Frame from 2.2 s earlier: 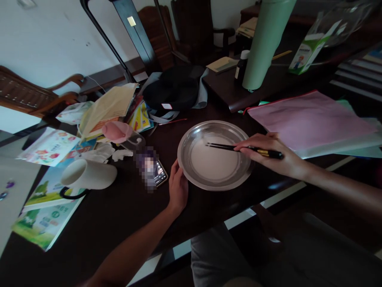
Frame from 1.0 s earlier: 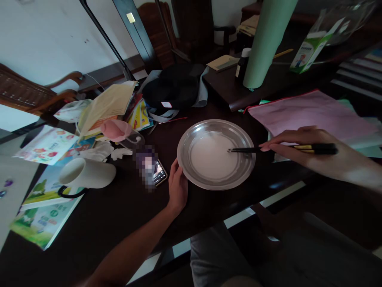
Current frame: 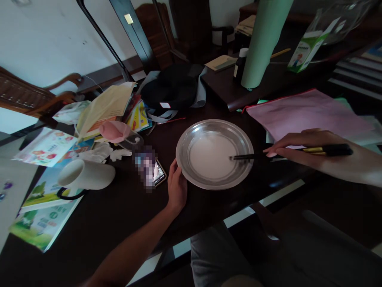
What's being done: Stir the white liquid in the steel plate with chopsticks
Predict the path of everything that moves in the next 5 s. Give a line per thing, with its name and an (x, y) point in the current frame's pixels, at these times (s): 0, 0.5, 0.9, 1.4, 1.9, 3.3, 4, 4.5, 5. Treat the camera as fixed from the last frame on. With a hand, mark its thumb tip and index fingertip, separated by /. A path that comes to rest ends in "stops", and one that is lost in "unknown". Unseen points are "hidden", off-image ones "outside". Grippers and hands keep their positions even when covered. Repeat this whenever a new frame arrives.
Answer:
pair of black chopsticks with gold bands: (291, 153) (239, 151) (283, 150) (238, 157) (288, 154) (251, 164) (289, 150) (238, 152) (287, 154)
right hand: (276, 157)/(266, 157) (235, 154)/(228, 154) (270, 149)/(260, 149) (235, 160)/(229, 160) (285, 157)/(268, 152) (245, 164)/(238, 167) (274, 149)/(265, 153) (235, 153)/(228, 153) (273, 152)/(262, 153)

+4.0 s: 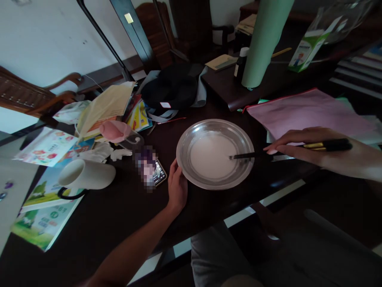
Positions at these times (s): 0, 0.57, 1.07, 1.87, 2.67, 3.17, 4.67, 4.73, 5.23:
pair of black chopsticks with gold bands: (291, 150) (239, 152) (289, 154) (269, 148) (249, 147) (253, 166) (274, 149) (283, 153) (240, 160)
right hand: (276, 149)/(266, 153) (236, 153)/(229, 153) (274, 152)/(263, 153) (260, 146)/(253, 148) (245, 148)/(237, 150) (249, 165)/(239, 168) (266, 149)/(256, 149) (272, 154)/(260, 153) (238, 161)/(230, 163)

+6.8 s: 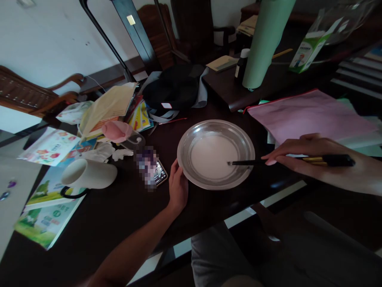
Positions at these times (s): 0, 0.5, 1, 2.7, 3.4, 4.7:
pair of black chopsticks with gold bands: (291, 161) (240, 153) hidden hidden (240, 150) (278, 152)
right hand: (283, 164)/(265, 157) (238, 154)/(230, 156) unknown

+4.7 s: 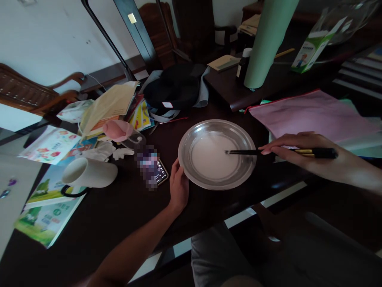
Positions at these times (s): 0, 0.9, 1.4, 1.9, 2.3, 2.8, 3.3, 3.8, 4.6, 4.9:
pair of black chopsticks with gold bands: (281, 152) (278, 150) (244, 159) (280, 147) (251, 166) (278, 146) (246, 162) (279, 146) (251, 147) (293, 158)
right hand: (272, 151)/(262, 152) (269, 148)/(260, 149) (240, 160)/(233, 162) (272, 143)/(261, 147) (245, 169)/(238, 168) (268, 147)/(260, 147) (242, 163)/(234, 165) (268, 144)/(261, 147) (246, 148)/(239, 150) (277, 158)/(267, 159)

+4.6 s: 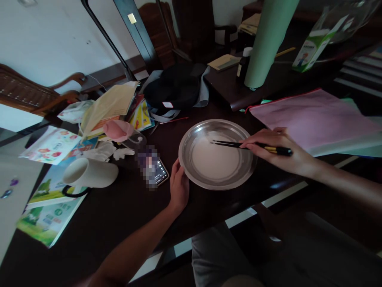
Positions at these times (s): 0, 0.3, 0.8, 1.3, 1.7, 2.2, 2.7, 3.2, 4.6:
pair of black chopsticks with gold bands: (251, 147) (293, 158) (242, 150) (291, 161) (243, 156) (295, 153) (240, 156) hidden (247, 164)
right hand: (246, 148)/(240, 150) (277, 158)/(268, 159) (238, 152)/(232, 154) (276, 162)/(265, 163) (238, 158)/(231, 158) (281, 151)/(268, 154) (238, 158)/(232, 159) unknown

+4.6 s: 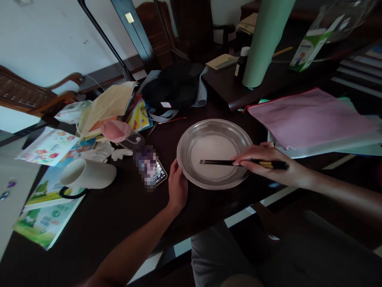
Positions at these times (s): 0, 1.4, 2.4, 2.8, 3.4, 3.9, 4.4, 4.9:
pair of black chopsticks with gold bands: (244, 163) hidden (290, 152) (251, 166) (292, 153) (238, 155) (290, 151) (238, 157)

